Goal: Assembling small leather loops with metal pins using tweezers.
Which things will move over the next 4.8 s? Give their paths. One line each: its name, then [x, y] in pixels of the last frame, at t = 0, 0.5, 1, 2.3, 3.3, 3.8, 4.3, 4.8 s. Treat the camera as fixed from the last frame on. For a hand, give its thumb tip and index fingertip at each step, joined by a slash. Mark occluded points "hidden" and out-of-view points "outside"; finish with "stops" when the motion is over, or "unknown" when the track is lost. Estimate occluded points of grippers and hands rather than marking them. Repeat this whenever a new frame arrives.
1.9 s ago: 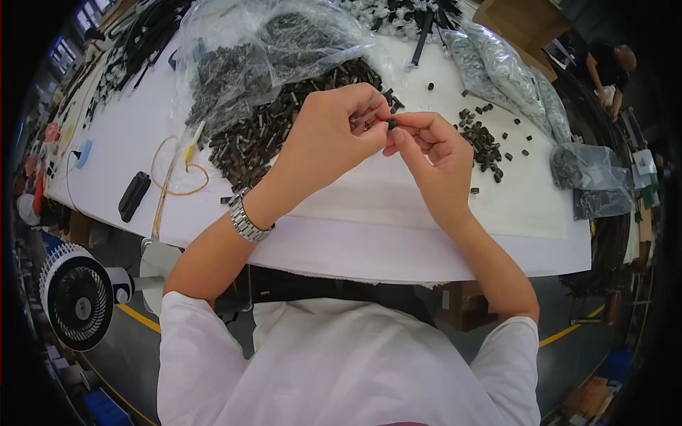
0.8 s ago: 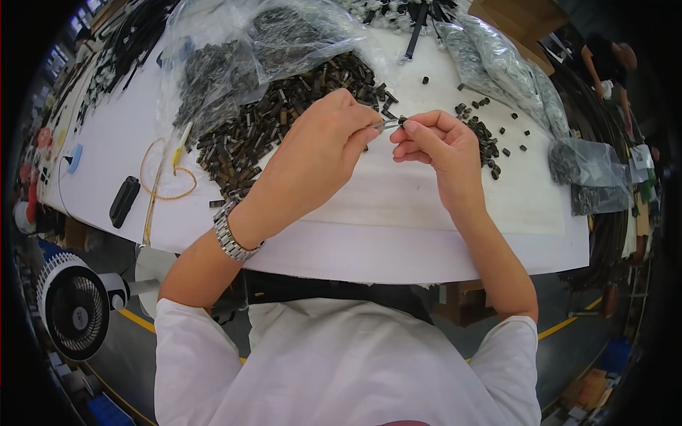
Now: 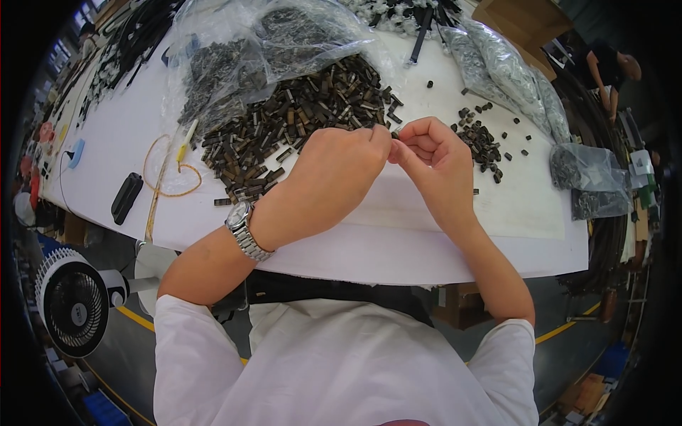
metal tweezers with yellow end: hidden hidden hidden [395, 162] [393, 147] [398, 146] [411, 164] [399, 149]
small dark leather loop: [394, 135] [400, 137] [396, 134] [409, 163] [402, 146] [407, 146] [414, 168] [406, 148]
left hand: [373, 157]/[378, 147] [375, 151]/[381, 139] [369, 153]/[375, 140] [391, 163]/[387, 178] [391, 148]/[389, 174] [398, 146]/[392, 167] [407, 156]/[400, 186] [397, 141]/[391, 173]
right hand: [395, 141]/[401, 139] [399, 146]/[407, 134] [403, 144]/[401, 127] [416, 160]/[393, 151] [421, 153]/[398, 141] [412, 157]/[401, 139] [396, 168]/[387, 155] [411, 160]/[403, 140]

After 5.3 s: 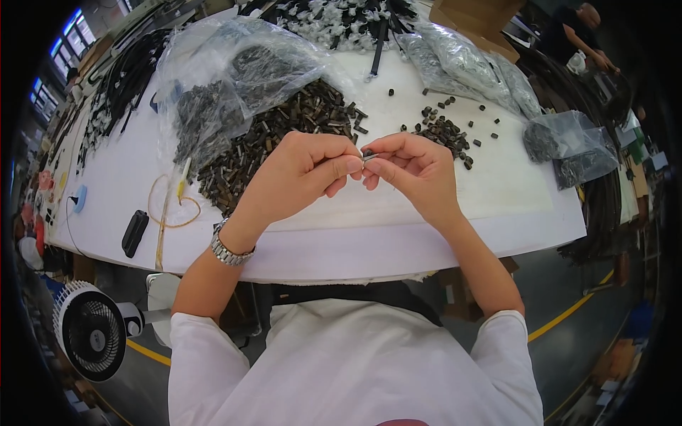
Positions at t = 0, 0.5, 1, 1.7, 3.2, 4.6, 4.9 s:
metal tweezers with yellow end: [362, 160] [366, 168] [369, 172] [354, 169] [348, 166] [356, 143] [357, 162]
small dark leather loop: [369, 155] [373, 163] [380, 167] [372, 169] [366, 174] [379, 151] [373, 160]
left hand: [360, 159]/[356, 178] [362, 172]/[360, 174] [366, 180]/[365, 167] [353, 173]/[347, 173] [358, 169]/[352, 167] [351, 151]/[355, 160] [353, 165]/[356, 179]
right hand: [373, 166]/[367, 150] [383, 167]/[371, 156] [389, 160]/[373, 160] [381, 169]/[377, 160] [377, 175]/[371, 161] [380, 162]/[374, 141] [378, 169]/[369, 148]

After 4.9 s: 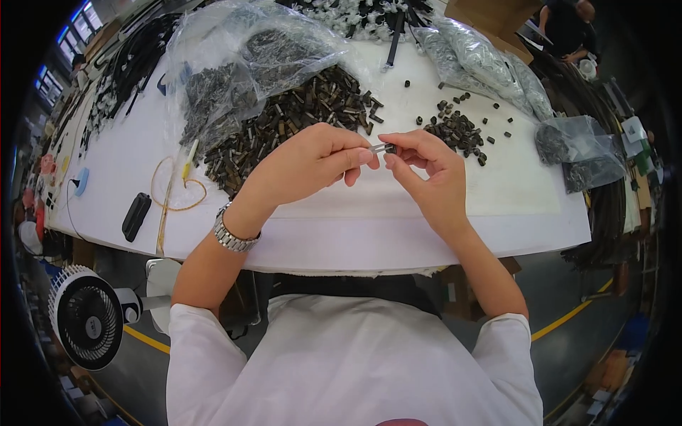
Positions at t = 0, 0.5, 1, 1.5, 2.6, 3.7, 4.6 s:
metal tweezers with yellow end: [374, 149] [372, 151] [380, 157] [376, 157] [379, 157] [386, 160] hidden
left hand: [370, 152]/[372, 167] [367, 157]/[366, 174] [376, 160]/[372, 179] [369, 161]/[365, 177] [373, 162]/[366, 174] [383, 162]/[373, 184] [357, 104]/[346, 106]
right hand: [394, 158]/[387, 136] [392, 162]/[385, 137] [391, 162]/[382, 140] [391, 163]/[384, 142] [387, 166]/[380, 146] [392, 167]/[390, 157] [384, 130]/[379, 124]

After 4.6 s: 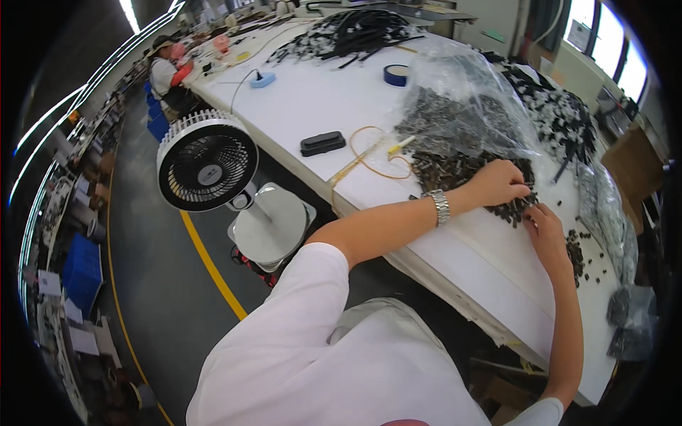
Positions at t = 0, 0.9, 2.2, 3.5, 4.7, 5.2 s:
metal tweezers with yellow end: hidden [534, 190] [526, 203] [538, 196] [536, 191] [528, 187]
small dark leather loop: hidden [535, 209] [529, 221] [543, 213] [541, 207] [536, 205]
left hand: [527, 192]/[518, 189] [537, 201]/[532, 202] [529, 217]/[527, 211] [539, 212]/[534, 211] [538, 207]/[533, 206] [532, 203]/[527, 201]
right hand: [530, 222]/[529, 215] [539, 213]/[538, 203] [535, 221]/[529, 224] [515, 355]/[505, 369] unknown

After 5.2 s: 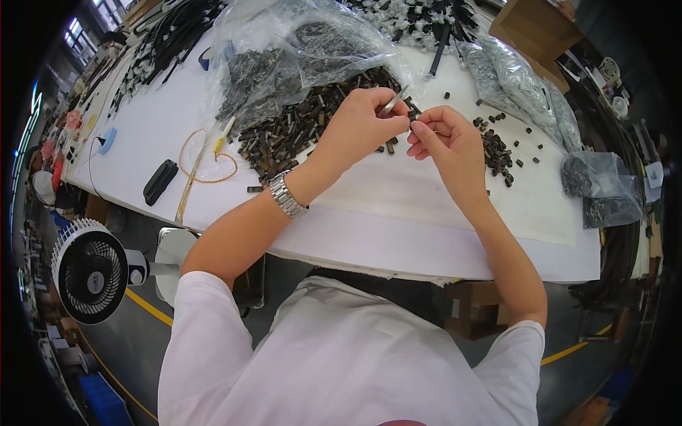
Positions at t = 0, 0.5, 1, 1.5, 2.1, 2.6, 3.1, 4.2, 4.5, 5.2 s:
metal tweezers with yellow end: [392, 103] [418, 108] [427, 110] [432, 113] [436, 138] [405, 142] [391, 119] [395, 128] [411, 141] [399, 99]
small dark leather loop: [412, 120] [428, 124] [432, 123] [438, 123] hidden hidden [417, 144] [420, 153] [427, 143] [439, 123]
left hand: [406, 121]/[400, 120] [416, 128]/[406, 124] [418, 132]/[412, 128] [421, 132]/[414, 131] [428, 145]/[419, 136] [412, 137]/[409, 133] [414, 136]/[412, 136] [415, 155]/[406, 152] [407, 155]/[397, 148] [417, 131]/[421, 131]
right hand: [420, 122]/[417, 124] [431, 128]/[432, 127] [438, 125]/[438, 130] [444, 128]/[441, 129] [443, 137]/[438, 135] [430, 139]/[414, 141] [429, 141]/[417, 140] [425, 157]/[425, 156] [416, 157]/[417, 156] [453, 130]/[447, 120]

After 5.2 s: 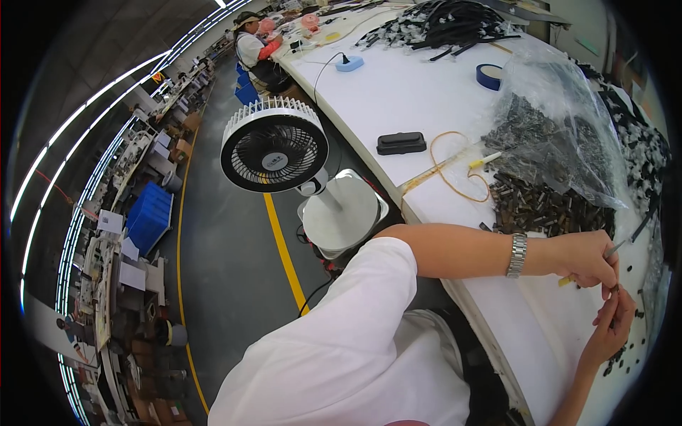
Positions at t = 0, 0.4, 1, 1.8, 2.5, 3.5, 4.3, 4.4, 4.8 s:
metal tweezers with yellow end: [612, 250] [609, 250] [594, 269] [596, 255] [596, 285] hidden hidden [598, 291] [587, 303]
small dark leather loop: [615, 288] [618, 287] [603, 283] [600, 285] [610, 289] [603, 290] [600, 293] [599, 295] [591, 309]
left hand: [605, 284]/[605, 286] [608, 290]/[607, 288] [598, 278]/[599, 273] [598, 277]/[596, 273] [592, 294]/[591, 288] [590, 288]/[588, 284] [587, 284]/[594, 284] [588, 284]/[591, 284] [583, 298]/[577, 298]
right hand: [615, 298]/[618, 287] [618, 299]/[623, 285] [604, 289]/[603, 283] [602, 291]/[600, 287] [610, 295]/[609, 292] [599, 293]/[605, 293] [600, 297]/[604, 286] [598, 299]/[602, 286] [596, 313]/[588, 302]

